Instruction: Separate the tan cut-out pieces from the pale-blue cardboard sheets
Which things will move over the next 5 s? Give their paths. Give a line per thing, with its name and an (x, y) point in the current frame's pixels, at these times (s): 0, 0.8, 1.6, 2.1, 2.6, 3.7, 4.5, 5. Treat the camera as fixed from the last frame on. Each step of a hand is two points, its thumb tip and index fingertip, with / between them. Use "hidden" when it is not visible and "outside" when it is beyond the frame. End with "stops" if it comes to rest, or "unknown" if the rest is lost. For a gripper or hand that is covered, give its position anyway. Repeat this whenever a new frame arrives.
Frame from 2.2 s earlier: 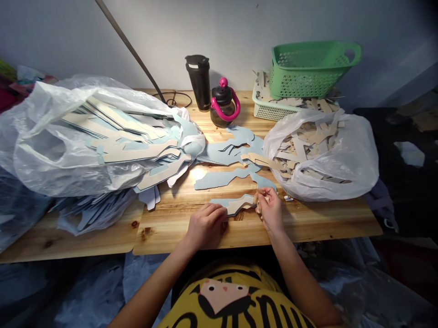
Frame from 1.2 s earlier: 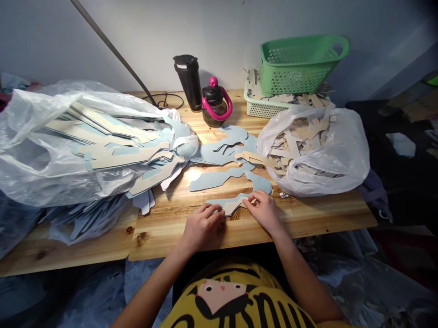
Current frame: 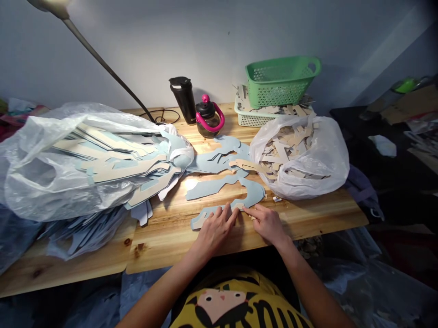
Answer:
pale-blue curved sheet: (233, 205) (115, 156) (119, 155) stops
tan cut-out strip: (231, 210) (94, 163) (99, 162) stops
tan cut-out strip: (246, 164) (246, 165) (241, 176) (234, 168) (226, 174) (229, 201) (229, 224) (221, 229)
bunch of tan backing paper: (253, 217) hidden hidden hidden hidden (260, 207) (246, 225) (237, 238)
left hand: (228, 220)/(237, 208) (131, 166)/(128, 150) (231, 185)/(235, 178) (227, 175)/(228, 179) (225, 189)/(223, 186) (209, 205)/(210, 206) (200, 235)/(198, 224) (196, 239)/(191, 226)
right hand: (258, 217)/(244, 210) (258, 174)/(261, 174) (247, 180)/(244, 185) (238, 193)/(235, 193) (228, 199)/(228, 203) (253, 202)/(255, 209) (240, 214)/(238, 208) (231, 232)/(227, 223)

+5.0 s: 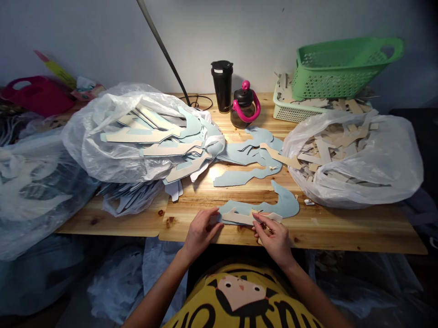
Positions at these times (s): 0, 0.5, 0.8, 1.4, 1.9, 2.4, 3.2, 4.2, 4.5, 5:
tan cut-out strip: (246, 220) (242, 219) (243, 219) (243, 219) (244, 219) (244, 219) (244, 218) (253, 216) (255, 215) (252, 219)
bunch of tan backing paper: (261, 231) (258, 233) (258, 233) (258, 231) (260, 228) (260, 229) (260, 228) (268, 226) (268, 223) (257, 213)
left hand: (220, 224)/(218, 210) (220, 223)/(218, 212) (220, 224)/(220, 219) (220, 224)/(221, 220) (218, 221)/(218, 214) (218, 221)/(219, 214) (219, 223)/(224, 219) (237, 224)/(241, 215) (243, 221)/(246, 215) (243, 219)/(243, 218)
right hand: (256, 224)/(252, 215) (253, 224)/(249, 215) (253, 224)/(249, 215) (252, 223)/(249, 215) (253, 220)/(251, 214) (253, 221)/(251, 215) (253, 221)/(251, 215) (263, 220)/(271, 201) (261, 221)/(265, 196) (253, 214)/(254, 215)

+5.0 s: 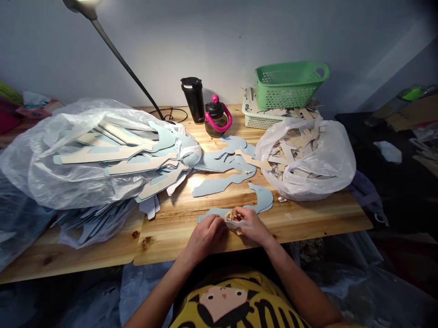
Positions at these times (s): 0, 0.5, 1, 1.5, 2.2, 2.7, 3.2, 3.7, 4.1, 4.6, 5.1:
pale-blue curved sheet: (227, 213) (233, 211) (236, 210) (235, 209) (236, 211) (237, 210) (237, 200) (145, 151) stops
tan cut-out strip: (232, 224) (234, 215) (234, 218) (234, 214) (234, 215) (235, 214) (225, 203) (126, 161) stops
tan cut-out strip: (253, 160) (253, 160) (253, 160) (253, 160) (253, 160) (253, 160) (253, 160) (258, 152) (219, 181) (237, 199) (232, 204)
bunch of tan backing paper: (237, 218) (263, 206) (287, 204) (262, 207) (257, 205) (259, 208) (253, 207) (247, 206) (241, 205) (247, 208) (263, 207)
left hand: (223, 226)/(224, 225) (224, 225)/(224, 221) (224, 225)/(225, 220) (224, 225)/(224, 221) (224, 224)/(227, 222) (225, 225)/(226, 221) (207, 214)/(219, 204) (162, 180)/(156, 164) (227, 202)/(225, 201) (235, 216)/(233, 215) (213, 207)/(214, 208)
right hand: (233, 219)/(235, 221) (258, 197)/(259, 198) (289, 189)/(290, 201) (250, 205)/(255, 211) (250, 204)/(255, 208) (257, 208)/(251, 200) (267, 180)/(266, 172) (258, 172)/(259, 180) (228, 207)/(230, 216) (235, 208)/(238, 218) (255, 207)/(260, 212)

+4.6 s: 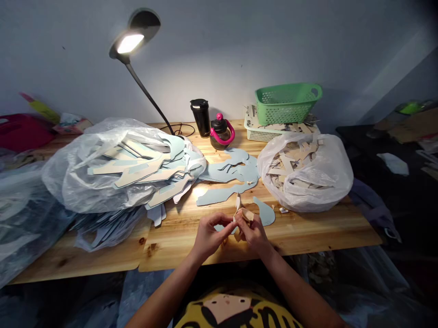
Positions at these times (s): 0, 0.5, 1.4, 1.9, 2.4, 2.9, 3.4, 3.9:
tan cut-out strip: (238, 208) (234, 212) (226, 221) (217, 225) (217, 220) (218, 229) (223, 227) (229, 218)
bunch of tan backing paper: (247, 217) (264, 217) (243, 222) (228, 235) (255, 211) (233, 223) (248, 223) (264, 218)
left hand: (236, 224)/(235, 224) (215, 215)/(216, 216) (210, 227)/(212, 225) (208, 230)/(211, 232) (201, 231)/(204, 233) (204, 239)/(210, 239) (201, 236)/(204, 236) (204, 227)/(200, 212)
right hand: (236, 216)/(239, 226) (256, 216)/(261, 222) (244, 223)/(238, 217) (230, 230)/(223, 229) (249, 211)/(252, 209) (225, 225)/(231, 228) (249, 224)/(243, 219) (248, 219)/(248, 224)

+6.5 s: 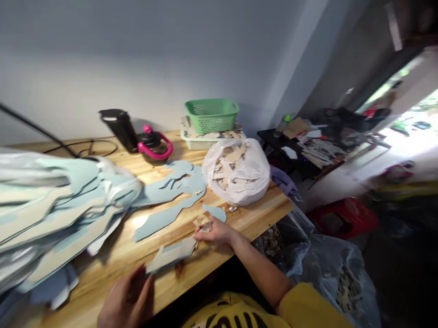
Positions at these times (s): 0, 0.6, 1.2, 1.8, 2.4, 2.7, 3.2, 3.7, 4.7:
pale-blue curved sheet: (179, 251) (179, 251) (177, 251) (177, 251) (182, 248) (183, 248) (184, 248) (188, 247) (195, 241)
tan cut-out strip: (174, 253) (174, 258) (173, 258) (174, 258) (181, 254) (182, 254) (183, 253) (188, 249) (192, 240)
bunch of tan backing paper: (203, 222) (202, 227) (200, 227) (200, 228) (199, 231) (200, 232) (199, 233) (202, 236) (223, 216)
left hand: (153, 280)/(144, 268) (148, 281)/(138, 267) (147, 280)/(142, 267) (147, 280)/(147, 270) (154, 278)/(162, 264) (153, 280)/(163, 264) (160, 276)/(166, 269) (185, 259)/(186, 251) (180, 256)/(185, 248)
right hand: (194, 239)/(198, 237) (191, 241)/(199, 242) (190, 242)/(198, 245) (190, 242)/(198, 245) (193, 242)/(204, 243) (194, 243)/(203, 243) (194, 242)/(203, 243) (195, 250)/(204, 246) (218, 214)/(220, 213)

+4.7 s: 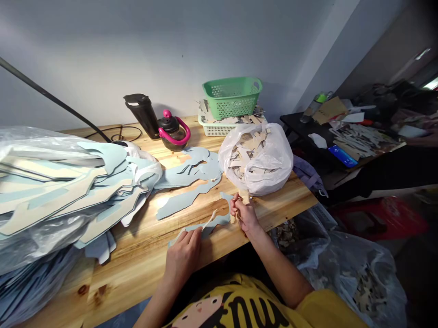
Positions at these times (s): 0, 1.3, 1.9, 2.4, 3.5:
pale-blue curved sheet: (210, 225) (202, 229) (207, 229) stops
tan cut-out strip: (207, 223) (198, 225) (202, 222) (206, 224) (209, 228)
bunch of tan backing paper: (239, 204) (206, 231) (224, 215) (240, 209) (231, 216)
left hand: (196, 237)/(201, 230) (190, 239)/(193, 240) (193, 236)/(197, 234) (197, 238)/(201, 232) (203, 239)/(200, 231)
right hand: (233, 202)/(235, 201) (207, 229)/(201, 229) (220, 207)/(221, 208) (230, 203)/(232, 205) (224, 220)/(227, 217)

